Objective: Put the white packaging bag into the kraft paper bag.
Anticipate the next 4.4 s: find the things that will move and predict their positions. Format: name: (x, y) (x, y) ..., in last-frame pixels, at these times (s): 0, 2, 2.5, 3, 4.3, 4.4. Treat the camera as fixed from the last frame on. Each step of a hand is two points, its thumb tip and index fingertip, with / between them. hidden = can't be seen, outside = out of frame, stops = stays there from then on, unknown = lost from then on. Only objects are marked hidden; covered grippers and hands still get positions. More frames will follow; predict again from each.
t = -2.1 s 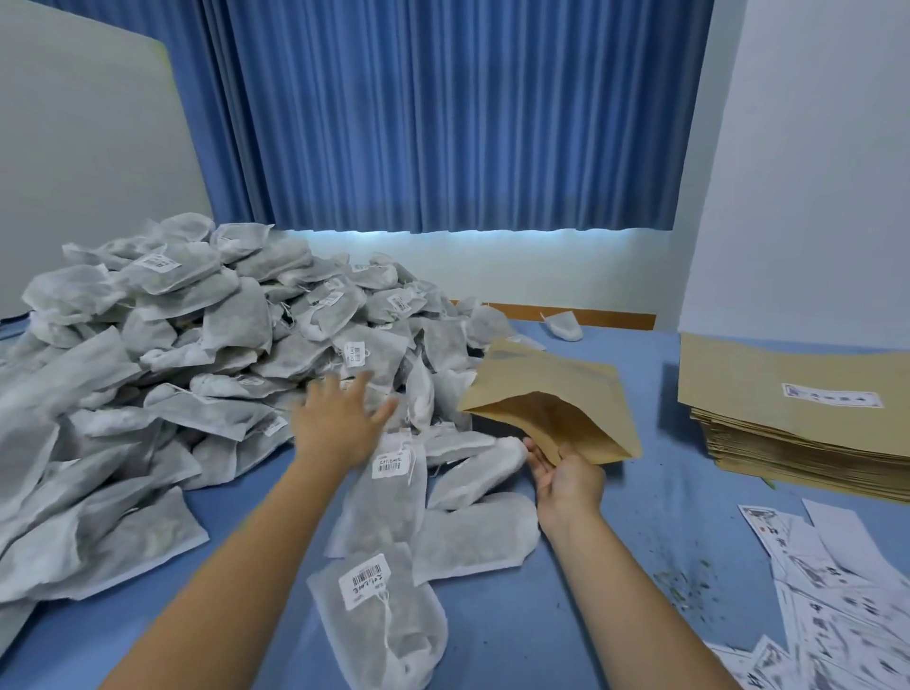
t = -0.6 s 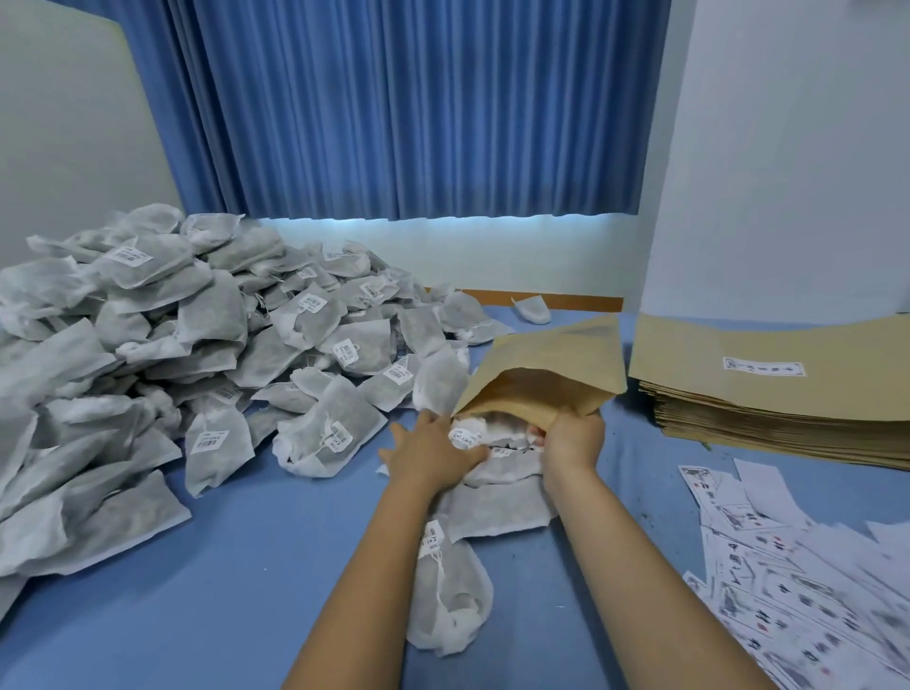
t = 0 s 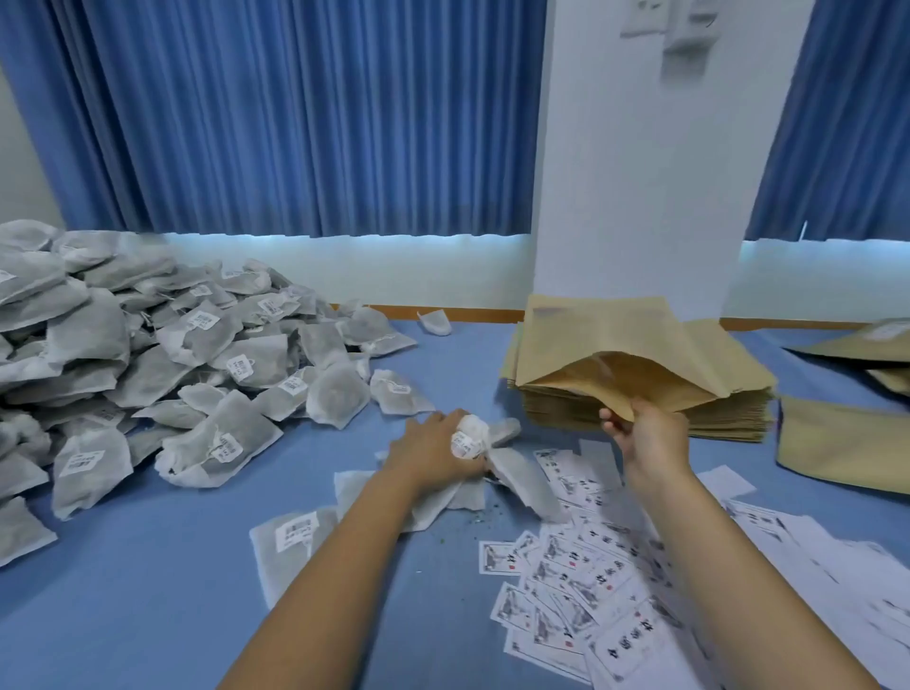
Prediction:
kraft paper bag: (614, 356) (637, 366) (658, 376) (648, 379) (559, 381) (545, 398)
bunch of white sachets: (493, 455) (627, 416) (649, 423) (656, 426) hidden hidden
white sachet: hidden (640, 495) (672, 510) stops
left hand: (485, 465)/(471, 425) (614, 363)/(604, 359) (606, 396)/(609, 379) (613, 428)/(612, 417) unknown
right hand: (633, 396)/(628, 394) (636, 407)/(632, 396) (630, 419)/(635, 401) (645, 421)/(642, 426) (598, 455)/(569, 446) (587, 461)/(553, 449)

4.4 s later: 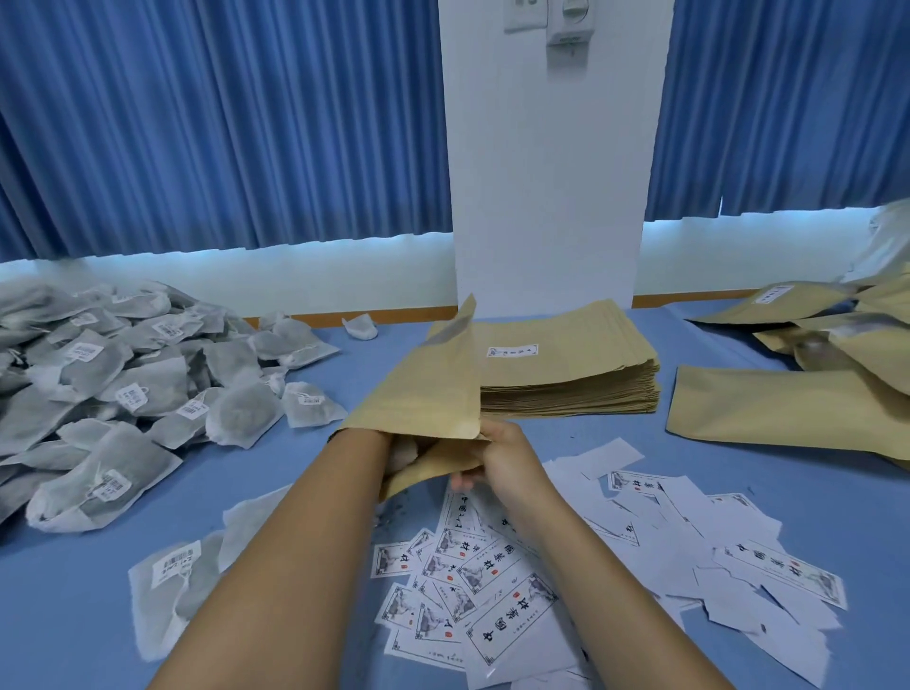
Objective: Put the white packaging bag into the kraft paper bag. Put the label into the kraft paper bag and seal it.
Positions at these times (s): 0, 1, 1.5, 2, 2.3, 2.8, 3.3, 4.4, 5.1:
kraft paper bag: (424, 396) (458, 408) (436, 370) (469, 344) (553, 360) (551, 367) (500, 357) (515, 373) (524, 383)
bunch of white sachets: hidden hidden hidden hidden (535, 364) (536, 375) hidden hidden (507, 421)
white sachet: (496, 495) (496, 495) (496, 495) (496, 495) (521, 470) (562, 456) hidden hidden hidden
right hand: (469, 452)/(431, 445) (480, 415)/(463, 426) (494, 414)/(479, 413) (522, 401)/(509, 399) (597, 385)/(586, 381) (589, 397)/(583, 398) (528, 401)/(510, 383) (565, 401)/(547, 398) (583, 403)/(568, 397)

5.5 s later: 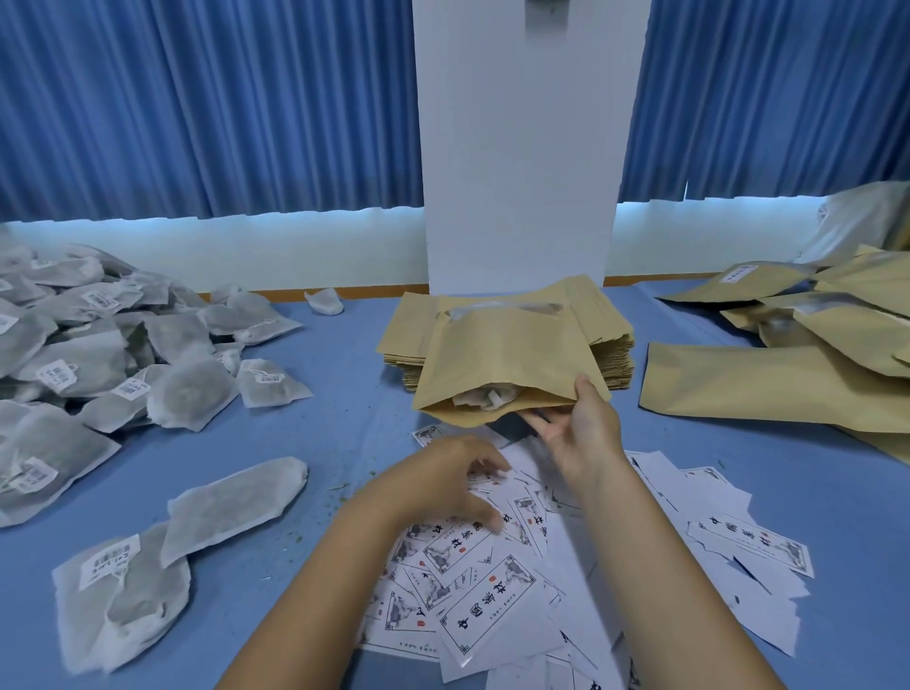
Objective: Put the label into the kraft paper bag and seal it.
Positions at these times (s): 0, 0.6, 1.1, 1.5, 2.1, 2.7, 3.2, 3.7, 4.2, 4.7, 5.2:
kraft paper bag: (509, 361) (507, 362) (508, 357) (447, 362) (409, 369) (462, 359) (471, 361) (475, 368) (482, 358) (468, 354) (457, 338)
printed paper label: hidden (478, 505) (495, 416) (448, 398) hidden hidden hidden hidden hidden hidden hidden
left hand: (508, 525)/(513, 471) (472, 487)/(476, 491) (472, 418)/(482, 415) (430, 386)/(429, 400) (410, 387)/(409, 407) (508, 430)/(514, 441) (429, 375)/(445, 392) (453, 422)/(453, 408) (462, 408)/(461, 413) (466, 425)/(472, 415) (466, 371)/(471, 372)
right hand: (569, 375)/(557, 369) (568, 376)/(555, 370) (567, 377)/(553, 381) (511, 393)/(501, 384) (475, 408)/(459, 403) (530, 376)/(524, 376) (523, 385)/(518, 384) (486, 409)/(493, 398) (508, 376)/(499, 380) (496, 426)/(486, 410) (492, 429)/(488, 411)

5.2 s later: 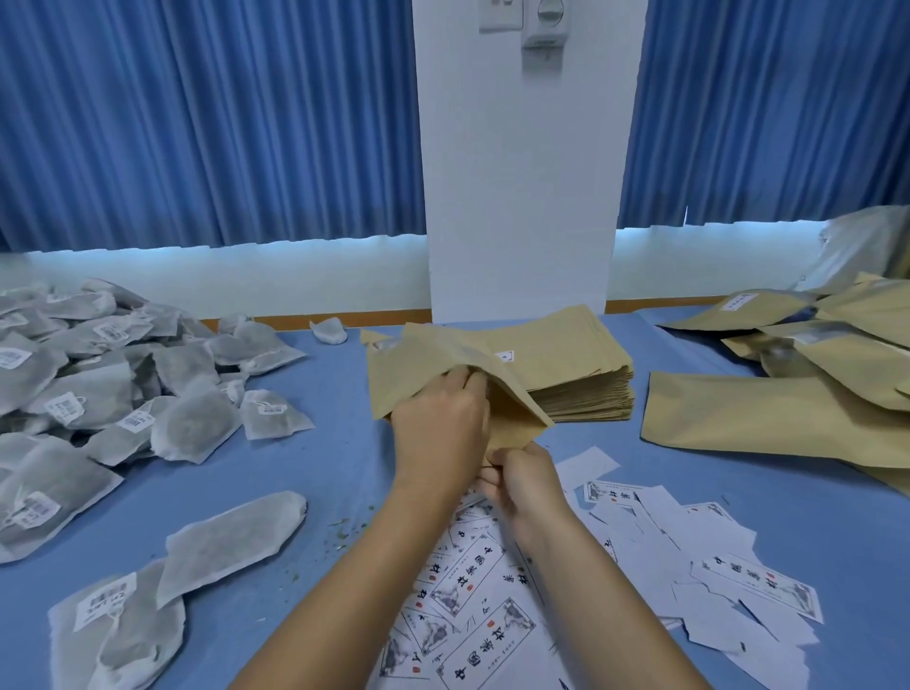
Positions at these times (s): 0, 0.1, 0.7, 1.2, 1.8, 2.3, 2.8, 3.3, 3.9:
kraft paper bag: (455, 373) (475, 388) (447, 377) (453, 394) (444, 403) (448, 406) (456, 409) (467, 412) (489, 411)
left hand: (464, 406)/(469, 407) (451, 384)/(461, 368) (453, 476)/(465, 451) (447, 437)/(466, 436) (440, 456)/(445, 458) (448, 462)/(449, 461) (447, 457)/(452, 465) (440, 457)/(437, 460) (448, 450)/(451, 458)
right hand: (491, 463)/(486, 445) (485, 457)/(475, 440) (500, 412)/(474, 424) (486, 444)/(488, 420) (505, 444)/(510, 447) (489, 451)/(502, 453) (468, 457)/(480, 449) (459, 461)/(468, 456) (442, 463)/(453, 463)

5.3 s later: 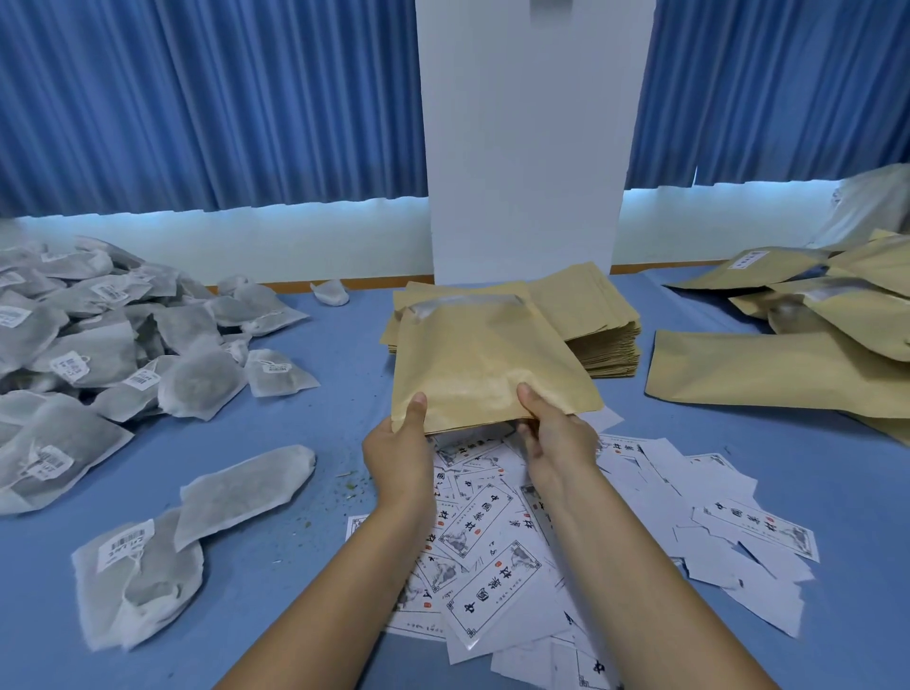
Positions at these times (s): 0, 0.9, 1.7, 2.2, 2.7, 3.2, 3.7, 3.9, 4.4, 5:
kraft paper bag: (483, 361) (479, 360) (489, 362) (495, 363) (505, 366) (496, 362) (489, 360) (480, 361) (522, 298) (703, 306)
left hand: (420, 392)/(432, 414) (425, 401)/(422, 406) (436, 401)/(435, 408) (447, 404)/(449, 411) (467, 411)/(468, 418) (451, 400)/(450, 408) (435, 396)/(435, 407) (427, 396)/(421, 415) (526, 366)/(535, 361) (656, 423)/(633, 408)
right hand: (514, 388)/(525, 391) (518, 400)/(526, 407) (499, 402)/(513, 407) (474, 411)/(489, 408) (467, 414)/(475, 417) (496, 400)/(509, 397) (542, 387)/(541, 407) (552, 410)/(551, 406) (655, 398)/(635, 346) (737, 365)/(722, 362)

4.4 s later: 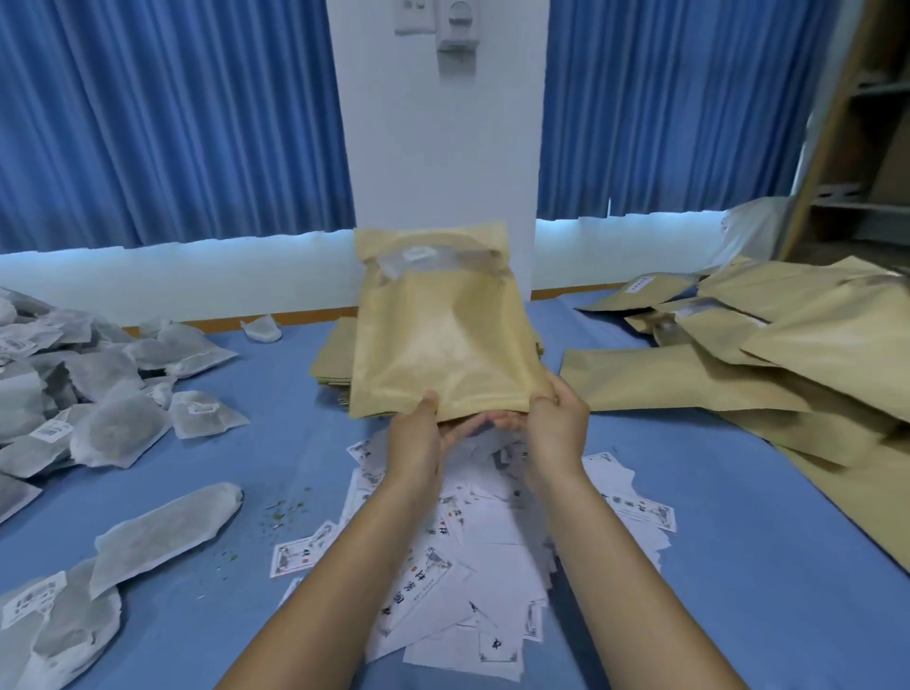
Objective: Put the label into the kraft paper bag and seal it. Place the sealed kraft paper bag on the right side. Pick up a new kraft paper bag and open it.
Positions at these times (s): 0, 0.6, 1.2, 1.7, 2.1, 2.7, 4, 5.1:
kraft paper bag: (444, 327) (598, 326) stops
kraft paper bag: (336, 353) (336, 353) (430, 342) (474, 383) (419, 393) (390, 387) (397, 381) (403, 395)
left hand: (435, 389)/(444, 385) (551, 430)/(535, 419) (457, 386)/(464, 342) (394, 440)/(439, 429) (449, 461)/(459, 453) (421, 458)/(427, 440) (374, 415)/(369, 421) (342, 432)/(337, 389)
right hand: (542, 408)/(525, 366) (611, 376)/(602, 374) (505, 439)/(504, 455) (507, 384)/(495, 380) (434, 439)/(430, 431) (419, 453)/(412, 438) (440, 460)/(425, 449) (475, 447)/(471, 435)

